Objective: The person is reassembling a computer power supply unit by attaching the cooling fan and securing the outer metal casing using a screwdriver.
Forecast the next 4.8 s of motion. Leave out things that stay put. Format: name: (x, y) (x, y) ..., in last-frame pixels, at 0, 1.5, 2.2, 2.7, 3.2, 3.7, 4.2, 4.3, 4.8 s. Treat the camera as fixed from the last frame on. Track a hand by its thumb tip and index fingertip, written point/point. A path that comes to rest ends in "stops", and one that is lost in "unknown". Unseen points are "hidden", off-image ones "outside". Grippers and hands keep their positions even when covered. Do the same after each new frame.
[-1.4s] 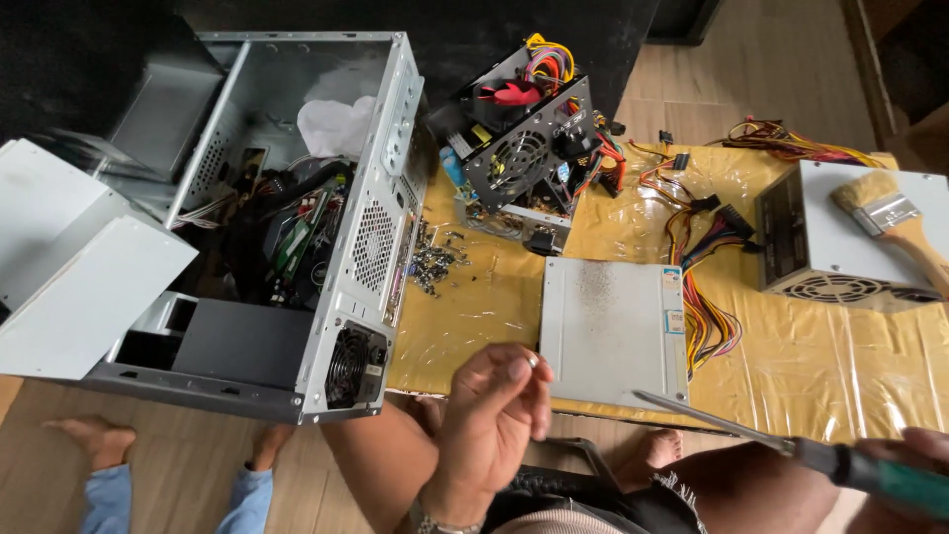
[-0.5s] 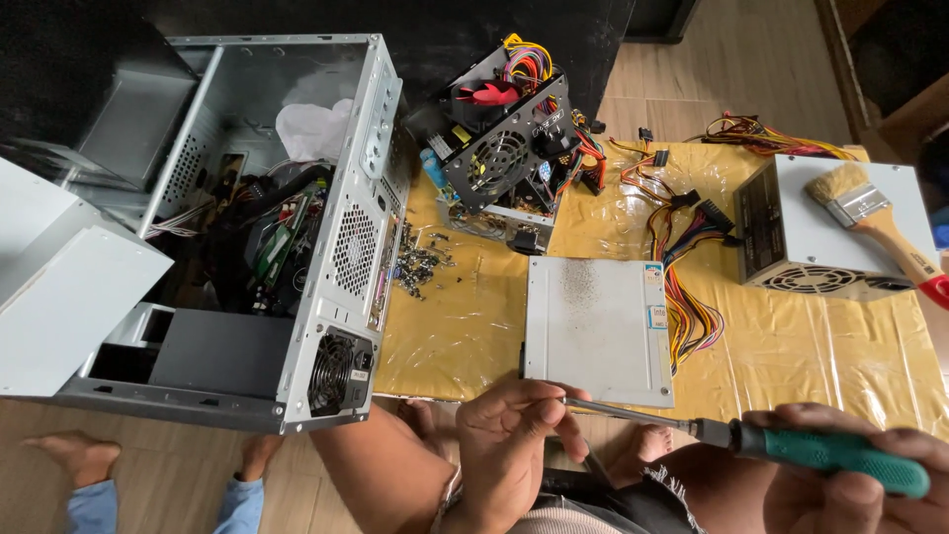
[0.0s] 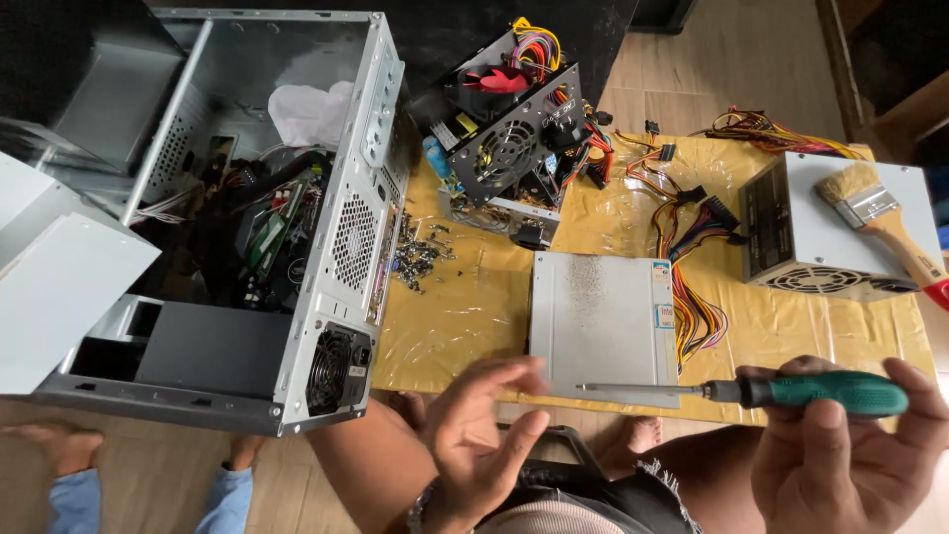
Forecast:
green-handled screwdriver: (749, 392) (757, 408) (702, 407) (677, 407) (641, 409) (645, 392) (635, 402) (648, 412) (664, 416)
small silver screw: (580, 387) (591, 415) (568, 400) (560, 392) (548, 383) (545, 392) (545, 405) (548, 407) (553, 407)
left hand: (545, 416)/(523, 366) (559, 414)/(577, 393) (548, 391)/(567, 382) (548, 392)/(565, 378) (546, 409)/(563, 382) (541, 410)/(555, 391) (544, 424)/(555, 400) stops
right hand: (827, 414)/(900, 373) (812, 406)/(807, 370) (748, 429)/(784, 365) (727, 422)/(713, 368) (675, 496)/(726, 392) (681, 436)/(728, 345) (687, 451)/(704, 363) (684, 451)/(734, 381) (678, 461)/(701, 397)

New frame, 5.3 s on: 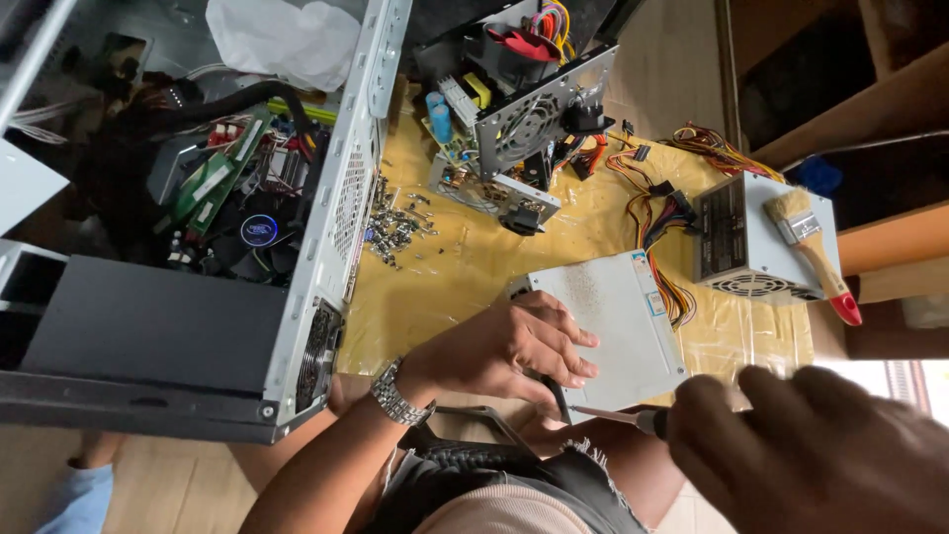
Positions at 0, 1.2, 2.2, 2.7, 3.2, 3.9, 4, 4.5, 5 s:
green-handled screwdriver: (655, 423) (663, 413) (646, 409) (694, 409) (695, 350) (746, 348) (744, 352) (719, 359) (690, 355)
grey power supply with stickers and coloured cables: (602, 332) (580, 325) (597, 328) (625, 325) (679, 371) (712, 374) (704, 372) (678, 368) (669, 368)
left hand: (556, 422)/(573, 392) (542, 412)/(561, 384) (585, 451)/(593, 360) (568, 406)/(602, 347) (631, 395)/(624, 328) (678, 395)/(642, 359) (651, 367)/(653, 337) (599, 365)/(610, 307) (589, 365)/(601, 332)
right hand: (718, 417)/(713, 412) (686, 442)/(740, 419) (687, 449)/(649, 399) (685, 435)/(692, 400) (655, 396)/(672, 308) (704, 401)/(730, 324) (725, 393)/(724, 328) (673, 399)/(695, 338) (668, 386)/(680, 331)

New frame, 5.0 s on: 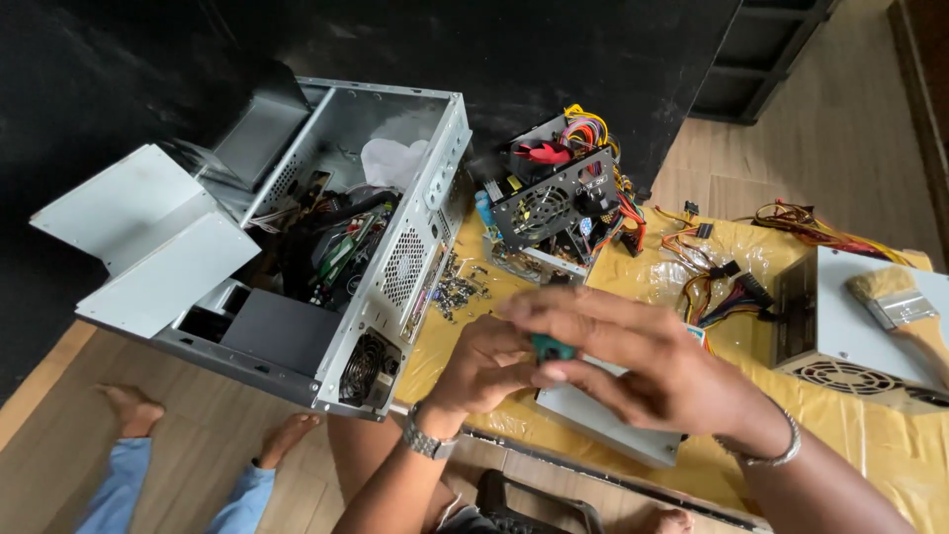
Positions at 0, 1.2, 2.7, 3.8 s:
green-handled screwdriver: (550, 349) (554, 370) (596, 370) (607, 373)
grey power supply with stickers and coloured cables: (620, 393) (617, 394) (587, 356) (577, 356)
left hand: (547, 384)/(555, 356) (578, 431)/(571, 392) (569, 422)/(566, 363) (566, 413)/(558, 359)
right hand: (549, 378)/(522, 323) (556, 397)/(535, 345) (666, 365)/(628, 341) (618, 402)/(639, 349)

